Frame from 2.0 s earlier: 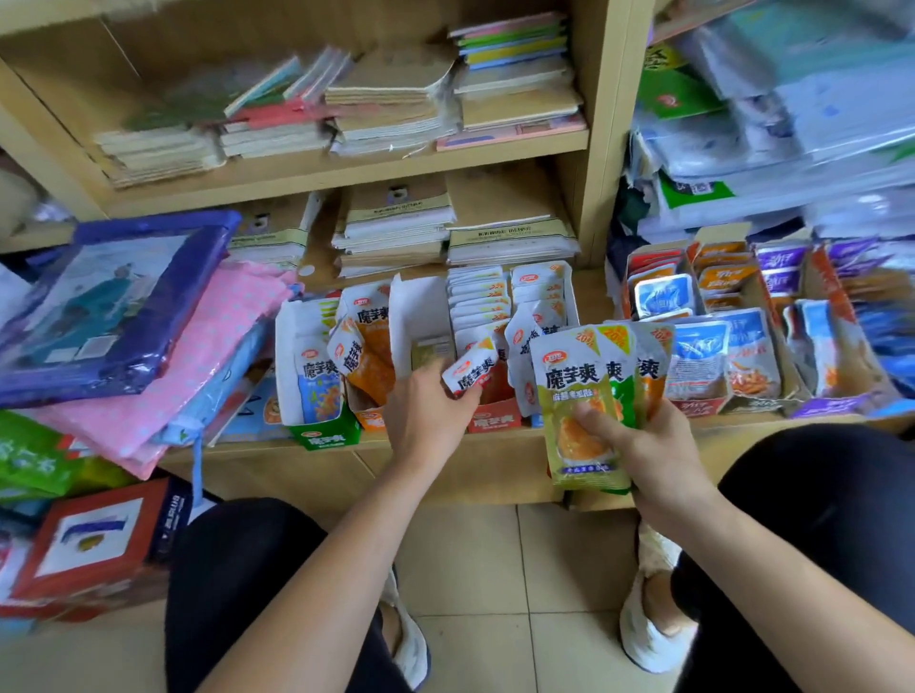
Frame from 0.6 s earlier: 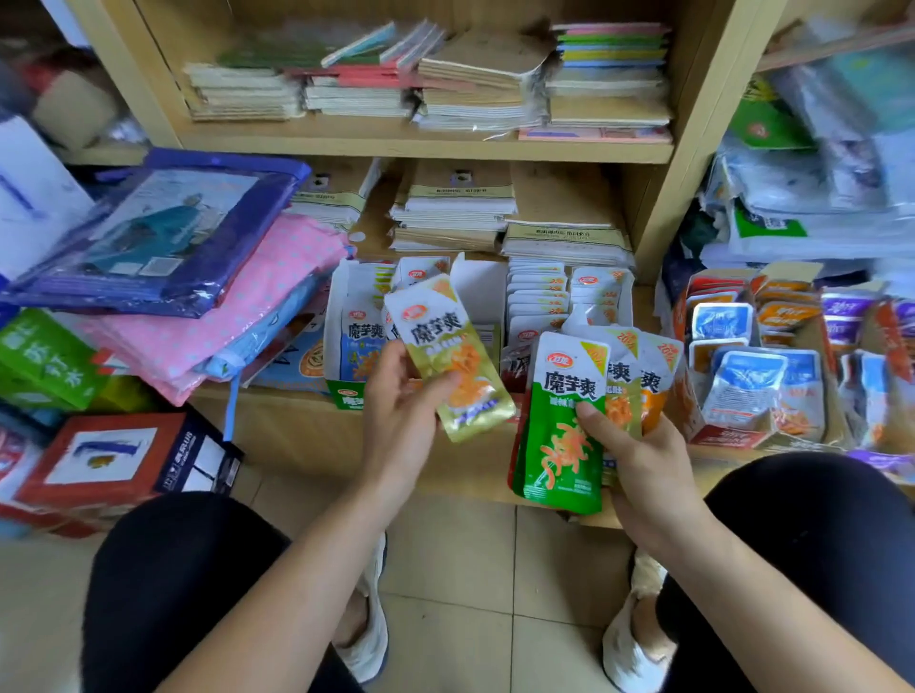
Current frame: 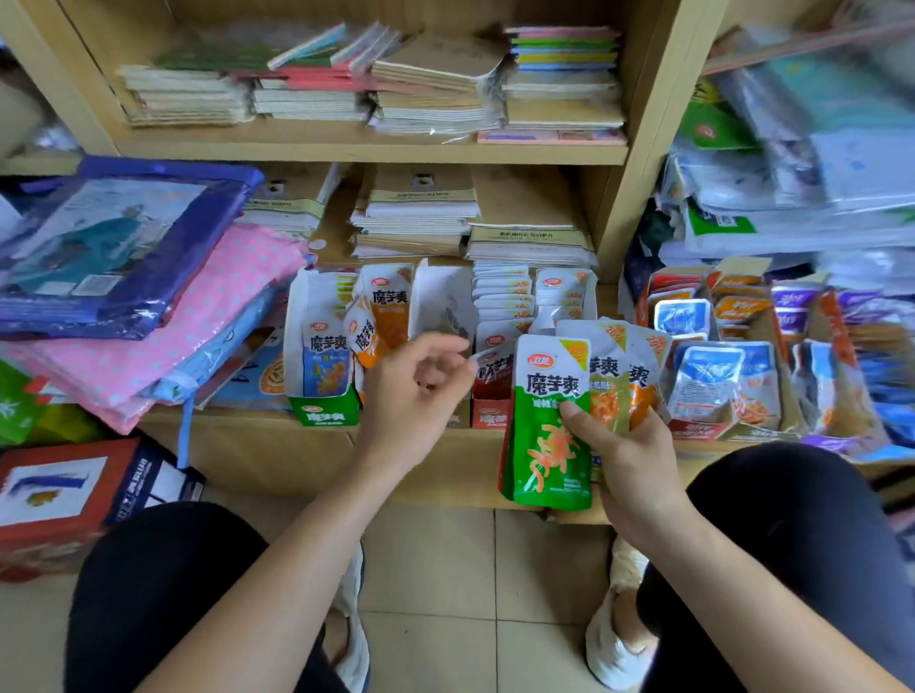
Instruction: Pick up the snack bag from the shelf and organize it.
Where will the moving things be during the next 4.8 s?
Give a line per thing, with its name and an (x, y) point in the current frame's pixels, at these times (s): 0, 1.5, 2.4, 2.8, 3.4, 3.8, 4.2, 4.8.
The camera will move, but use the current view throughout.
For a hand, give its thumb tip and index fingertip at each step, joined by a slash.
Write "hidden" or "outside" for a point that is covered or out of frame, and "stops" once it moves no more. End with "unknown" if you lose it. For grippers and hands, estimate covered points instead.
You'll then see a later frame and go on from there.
green snack packet: (552, 421) (338, 366) (343, 344) (357, 351) (392, 343) (405, 343) (343, 345) (305, 355)
green snack packet: hidden (369, 364) (382, 347) (395, 351) (433, 358) (457, 364) (393, 357) (358, 370)
olive-gold snack packet: (606, 383) (443, 334) (443, 342) (443, 342) hidden hidden hidden hidden
orange snack packet: (642, 383) (487, 257) (548, 275) (508, 342) (562, 329) (558, 350) (523, 348) (528, 331)
red snack packet: (495, 369) (495, 369) (500, 299) (478, 347) (493, 358) hidden hidden hidden
red snack packet: (509, 450) (384, 405) (405, 363) (420, 362) (464, 369) (499, 354) (473, 357) (440, 368)
left hand: (478, 367)/(465, 340) (349, 375)/(342, 361) (358, 364)/(367, 342) (369, 360)/(377, 341) (405, 363)/(415, 344) (425, 368)/(434, 346) (364, 357)/(366, 344) (334, 364)/(328, 353)
right hand: (565, 411)/(573, 388) (470, 290)/(484, 277) (521, 284)/(528, 289) (497, 351)/(524, 377) (525, 343)/(528, 329) (527, 370)/(535, 369) (511, 362)/(544, 387) (501, 349)/(523, 369)

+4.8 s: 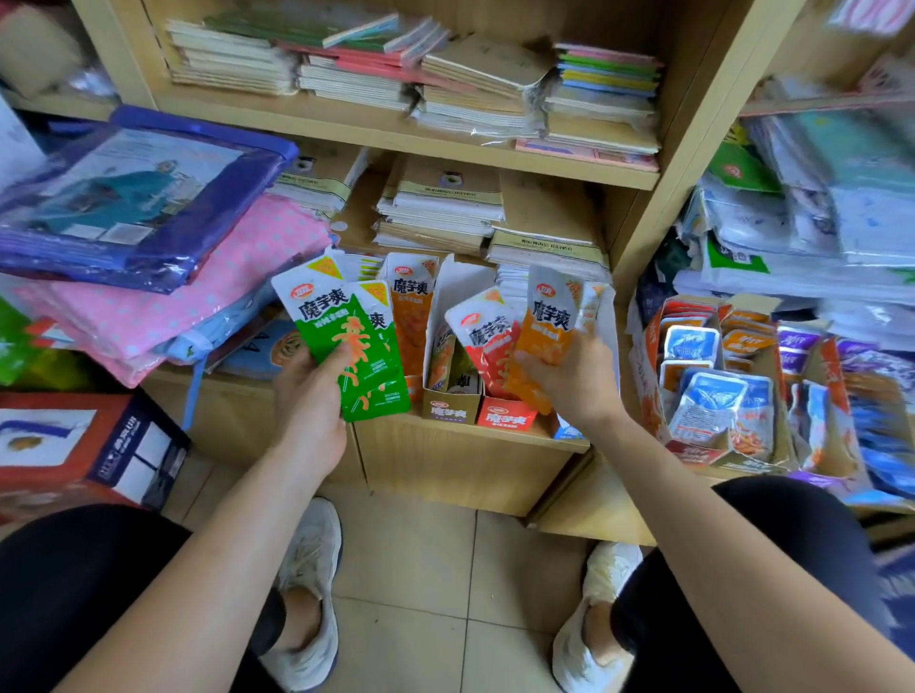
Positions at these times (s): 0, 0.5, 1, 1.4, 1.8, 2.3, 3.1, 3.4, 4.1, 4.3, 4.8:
green snack packet: (329, 332) (314, 331) (254, 330) (326, 332) (234, 308) (326, 295) (399, 300) (400, 287) (387, 261) (393, 267) (400, 256)
green snack packet: (379, 353) (361, 351) (296, 345) (356, 322) (417, 298) (351, 302) (409, 301) (410, 295) (392, 270) (400, 275) (409, 267)
orange snack packet: (548, 337) (517, 337) (373, 319) (360, 307) (343, 291) stops
blue snack packet: (337, 332) (337, 332) (337, 332) (337, 332) (337, 332) (338, 337) (341, 345) (321, 353) (338, 353) (328, 354) (320, 376)
left hand: (356, 344)/(352, 333) (339, 342)/(338, 328) (276, 339)/(273, 330) (330, 348)/(323, 327) (254, 324)/(226, 319) (327, 317)/(324, 304) (345, 321)/(350, 302) (307, 361)/(320, 343) (350, 318)/(356, 277) (348, 320)/(351, 292) (335, 352)/(328, 350)
right hand: (520, 351)/(539, 373) (517, 342)/(514, 351) (391, 295)/(402, 287) (366, 345)/(368, 313) (449, 288)/(446, 273) (381, 287)/(377, 275) (433, 293)/(437, 277) (436, 288)/(440, 274) (420, 265)/(423, 252) (426, 270)/(429, 254) (434, 261)/(439, 247)

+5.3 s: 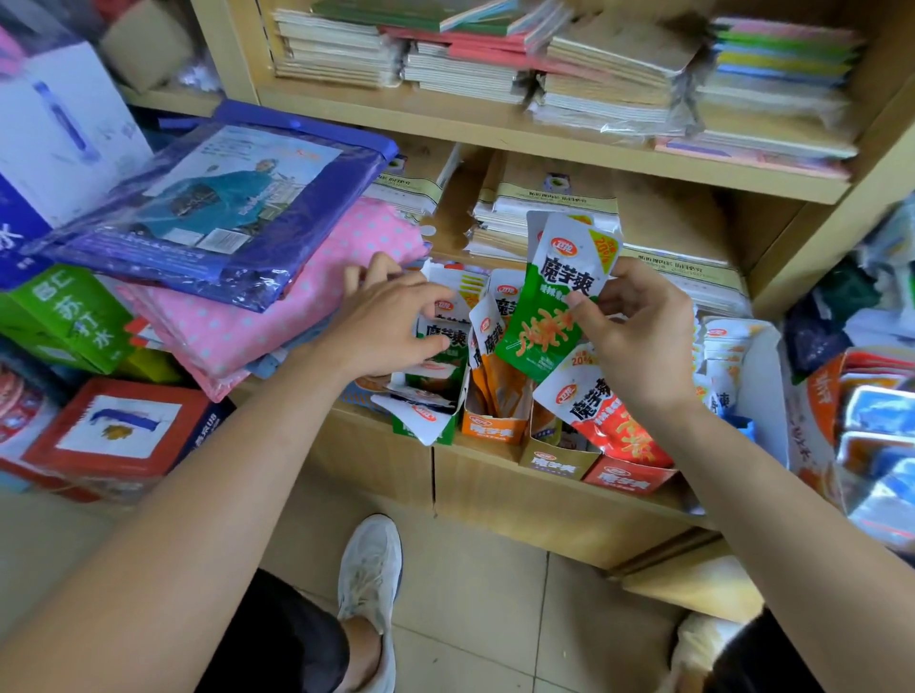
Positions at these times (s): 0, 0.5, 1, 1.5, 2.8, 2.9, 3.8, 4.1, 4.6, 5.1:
green snack packet: (533, 279) (520, 230) (431, 311) (442, 310) (442, 310) (442, 310) hidden hidden hidden hidden
green snack packet: (555, 297) (535, 254) (420, 318) (425, 327) (425, 327) (425, 327) hidden hidden hidden hidden
blue snack packet: (419, 417) (415, 417) (416, 417) (418, 375) (471, 347) (467, 344) (490, 305) (611, 305) (852, 362) (744, 454)
olive-gold snack packet: hidden hidden hidden hidden (487, 318) (485, 318) (531, 290) (556, 316) (688, 324) (718, 363)
red snack packet: hidden hidden hidden hidden (408, 342) (400, 329) (445, 280) (522, 305) (640, 299) (673, 347)
left hand: (452, 337)/(460, 302) (415, 376)/(423, 363) (419, 367)/(424, 364) (414, 342)/(402, 350) (381, 302)/(385, 300) (371, 281)/(378, 278) (466, 303)/(459, 262) (556, 288)/(558, 253) (670, 289)/(675, 260) (702, 330)/(718, 299)
right hand: (573, 292)/(581, 275) (556, 252)/(568, 235) (477, 316)/(452, 293) (479, 382)/(461, 306) (474, 312)/(499, 271) (473, 310)/(496, 271) (509, 265)/(532, 244) (644, 262)/(640, 258) (911, 352)/outside (749, 445)/(746, 433)

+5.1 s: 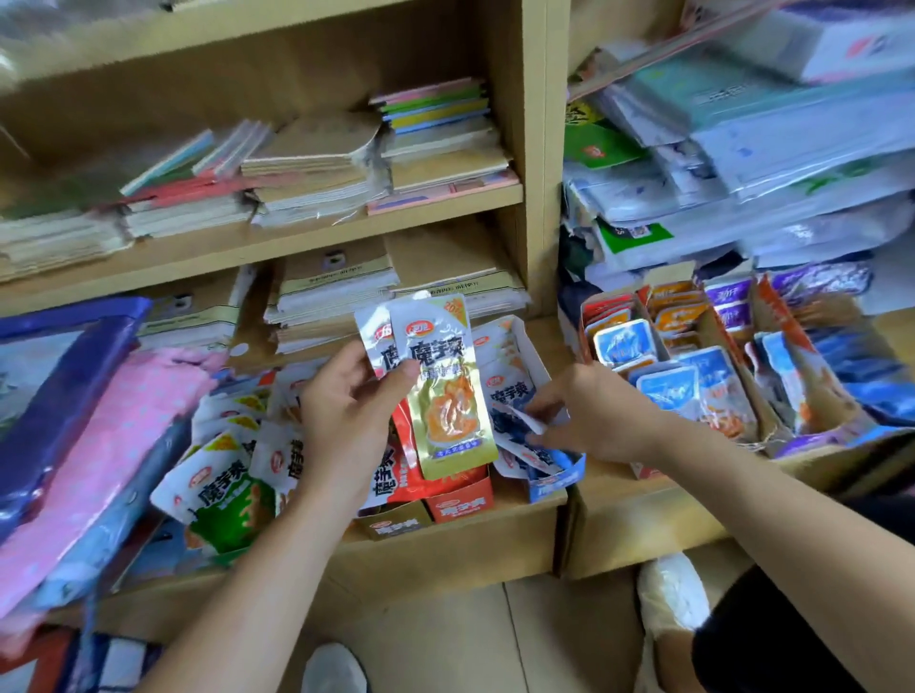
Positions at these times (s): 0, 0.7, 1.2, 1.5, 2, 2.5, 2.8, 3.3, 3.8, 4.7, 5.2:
red snack packet: (422, 479) (422, 479) (422, 479) (422, 479) (422, 479) (422, 479) (422, 479) (417, 465) (447, 443) (419, 432) (459, 421)
blue snack packet: (532, 436) (518, 413) (557, 383) (538, 406) (538, 406) (538, 406) (538, 406) (538, 406) (538, 406) hidden hidden
olive-gold snack packet: (443, 386) (393, 386) (390, 380) (401, 385) (397, 386) (217, 417) (282, 382) (355, 421) hidden hidden hidden
red snack packet: (395, 393) (439, 401) (441, 390) (451, 388) (445, 358) (388, 334) (399, 332) (439, 319) (505, 313) (492, 393) (467, 409)
left hand: (414, 367)/(407, 339) (354, 368)/(353, 349) (352, 366)/(349, 344) (366, 364)/(361, 338) (390, 393)/(387, 364) (218, 424)/(199, 410) (289, 398)/(263, 385) (360, 492)/(323, 502) (419, 413)/(430, 404) (401, 411)/(370, 432) (417, 364)/(449, 400)
right hand: (525, 430)/(523, 418) (507, 386)/(500, 375) (574, 349)/(579, 362) (529, 351)/(544, 341) (425, 395)/(430, 365) (395, 341)/(392, 339) (405, 341)/(401, 338) (447, 330)/(440, 328) (507, 327)/(503, 321) (483, 405)/(503, 383) (438, 459)/(458, 364)

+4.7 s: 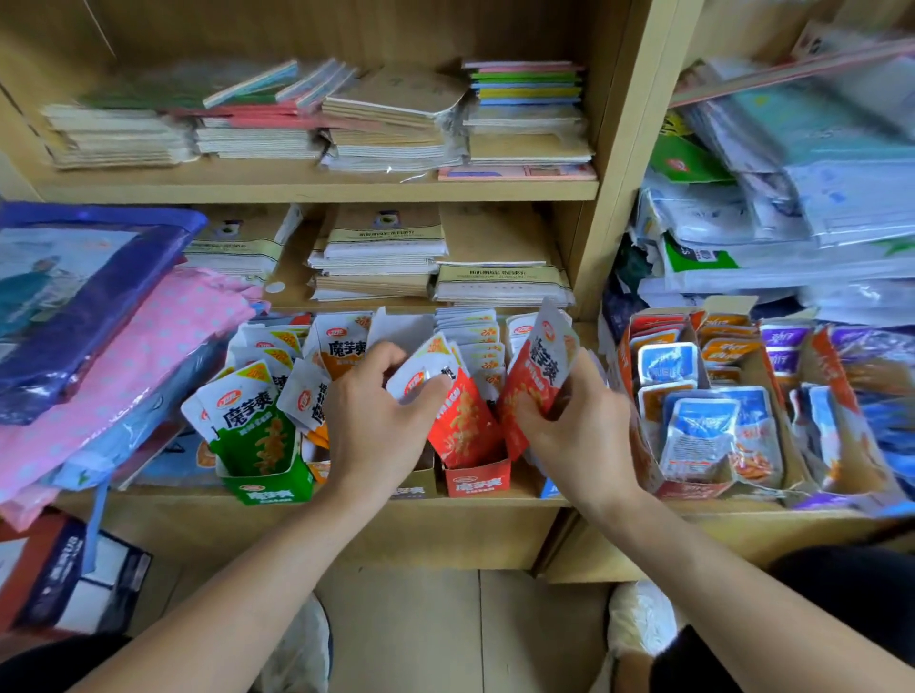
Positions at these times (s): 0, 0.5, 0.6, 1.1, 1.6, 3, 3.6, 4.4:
red snack packet: (450, 403) (493, 401) (504, 407) (542, 419) (526, 424) (525, 419) (506, 381) (497, 402)
red snack packet: (535, 380) (502, 393) (504, 390) (523, 403) (539, 400) (541, 397) (527, 366) hidden
olive-gold snack packet: hidden hidden hidden hidden (478, 411) (471, 410) (453, 365) (412, 307)
left hand: (441, 378)/(408, 392) (474, 334)/(493, 378) (471, 333)/(505, 386) (498, 368)/(543, 407) (466, 393)/(459, 353) (485, 450)/(460, 396) (432, 328)/(425, 345) (358, 278)/(364, 287)
right hand: (523, 390)/(547, 373) (473, 432)/(513, 344) (473, 426)/(514, 337) (530, 431)/(561, 341) (551, 427)/(579, 345) (545, 418)/(573, 337) (512, 384)/(535, 311) (505, 407)/(502, 371)

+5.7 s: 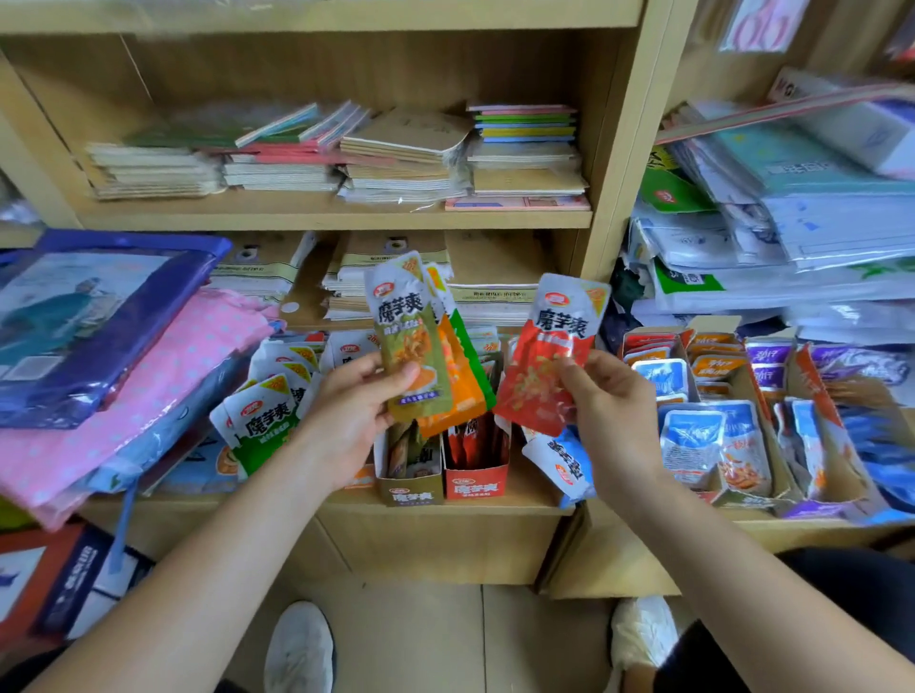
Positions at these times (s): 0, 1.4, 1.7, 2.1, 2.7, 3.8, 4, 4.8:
red snack packet: (552, 354) (486, 426) stops
olive-gold snack packet: (409, 337) (382, 337) (431, 371) (258, 324) (78, 350) (149, 337) (189, 340) (405, 323)
orange snack packet: (448, 364) (429, 359) (469, 401) (317, 349) (150, 362) (343, 388) stops
green snack packet: (469, 343) (447, 341) (494, 379) (446, 362) (261, 410) (245, 429) (245, 429) hidden
left hand: (419, 370)/(422, 355) (392, 375)/(403, 352) (431, 404)/(440, 386) (282, 358)/(281, 341) (117, 371)/(98, 359) (176, 360)/(176, 351) (208, 366)/(208, 350) (327, 425)/(330, 383)
right hand: (562, 356)/(552, 367) (513, 421)/(501, 426) (478, 406)/(473, 384) (454, 368)/(453, 365) (265, 388)/(254, 377) (346, 365)/(332, 347) (329, 356)/(326, 325) (420, 322)/(408, 312)

